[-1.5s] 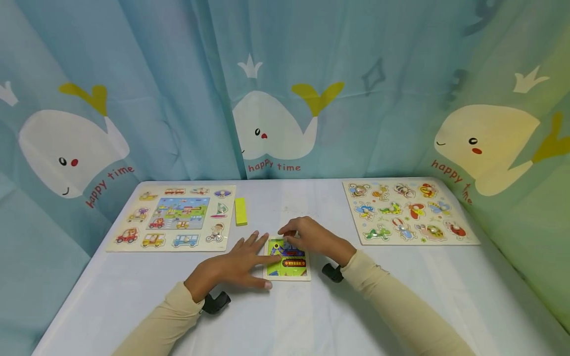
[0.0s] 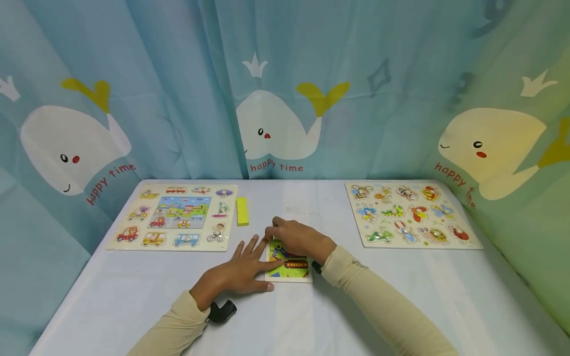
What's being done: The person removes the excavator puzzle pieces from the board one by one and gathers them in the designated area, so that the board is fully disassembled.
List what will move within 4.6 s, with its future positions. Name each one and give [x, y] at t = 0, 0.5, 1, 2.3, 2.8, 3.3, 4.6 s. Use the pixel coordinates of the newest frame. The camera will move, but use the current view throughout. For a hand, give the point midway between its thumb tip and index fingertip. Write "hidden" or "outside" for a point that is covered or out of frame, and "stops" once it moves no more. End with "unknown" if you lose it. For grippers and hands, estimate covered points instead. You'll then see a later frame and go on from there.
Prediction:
green puzzle piece with excavator arm: [276, 248] [276, 246] [279, 237] [287, 224] stops
right hand: [284, 242] [282, 241] [290, 228] [297, 215] [298, 223] [295, 238] [294, 243]

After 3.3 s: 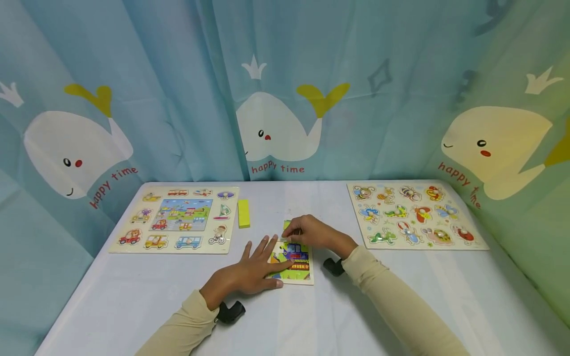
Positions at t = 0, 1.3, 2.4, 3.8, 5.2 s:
green puzzle piece with cab window: [293, 248] [290, 247] [297, 234] [304, 225] hidden
right hand: [296, 240] [296, 245] [306, 228] [313, 220] [311, 234]

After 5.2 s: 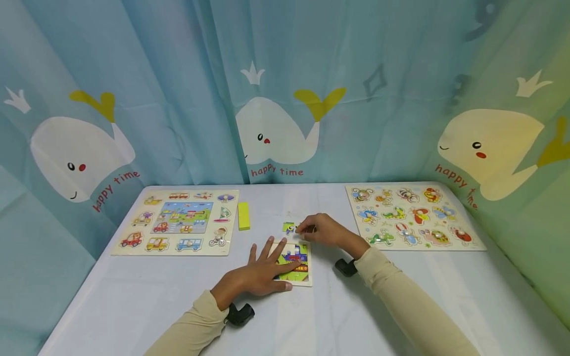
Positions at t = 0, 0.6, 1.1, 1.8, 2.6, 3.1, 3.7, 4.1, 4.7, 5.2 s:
green and blue corner puzzle piece: [303, 250] [303, 250] [302, 253] [300, 250] [301, 247] [311, 240] [318, 231] [319, 229] stops
right hand: [310, 235] [307, 251] [306, 257] [304, 249] [310, 240] [321, 231] [330, 223] [330, 222] [331, 224] [326, 220]

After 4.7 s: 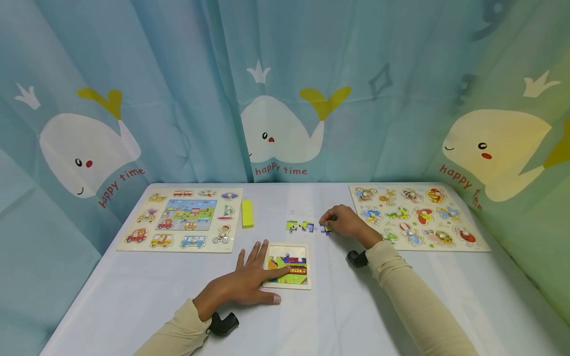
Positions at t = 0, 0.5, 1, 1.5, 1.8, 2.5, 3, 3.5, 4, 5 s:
puzzle piece with orange bucket: [275, 264] [275, 264] [275, 264] [275, 264] [275, 264] [275, 264] [275, 263] [275, 262] [277, 252] [305, 246]
right hand: [335, 223] [330, 219] [312, 228] [298, 242] [291, 248] [285, 255] [284, 259] [284, 256] [287, 244] [315, 239]

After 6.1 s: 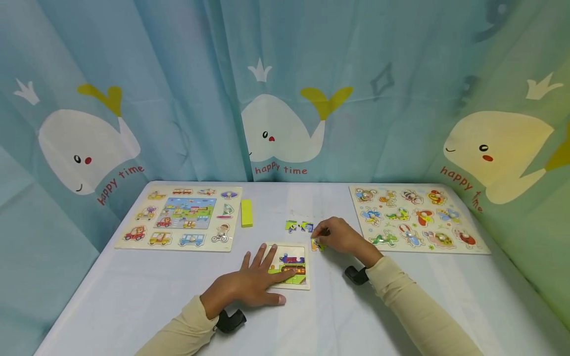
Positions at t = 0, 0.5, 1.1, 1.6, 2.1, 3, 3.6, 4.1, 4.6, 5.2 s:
blue and red multi-tab puzzle piece: [287, 262] [287, 262] [287, 262] [287, 262] [287, 262] [307, 246] [332, 244] [337, 246] stops
right hand: [326, 239] [312, 240] [296, 251] [295, 253] [295, 259] [315, 237] [339, 234] [344, 239] [346, 234] [326, 235]

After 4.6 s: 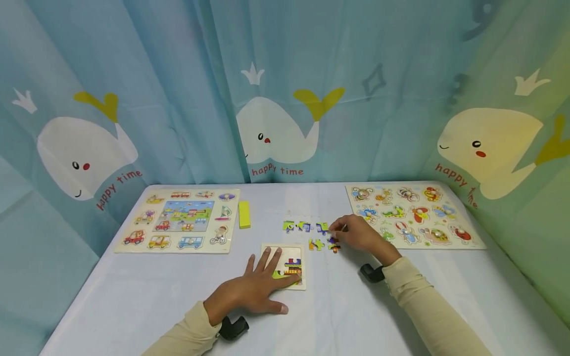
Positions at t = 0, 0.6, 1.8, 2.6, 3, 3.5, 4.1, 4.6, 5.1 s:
puzzle piece with red excavator track: [294, 265] [294, 265] [294, 265] [293, 267] [294, 263] [309, 250] [330, 244] [343, 243] [347, 243]
right hand: [342, 233] [323, 235] [302, 254] [300, 262] [301, 259] [317, 245] [339, 236] [352, 237] [355, 238]

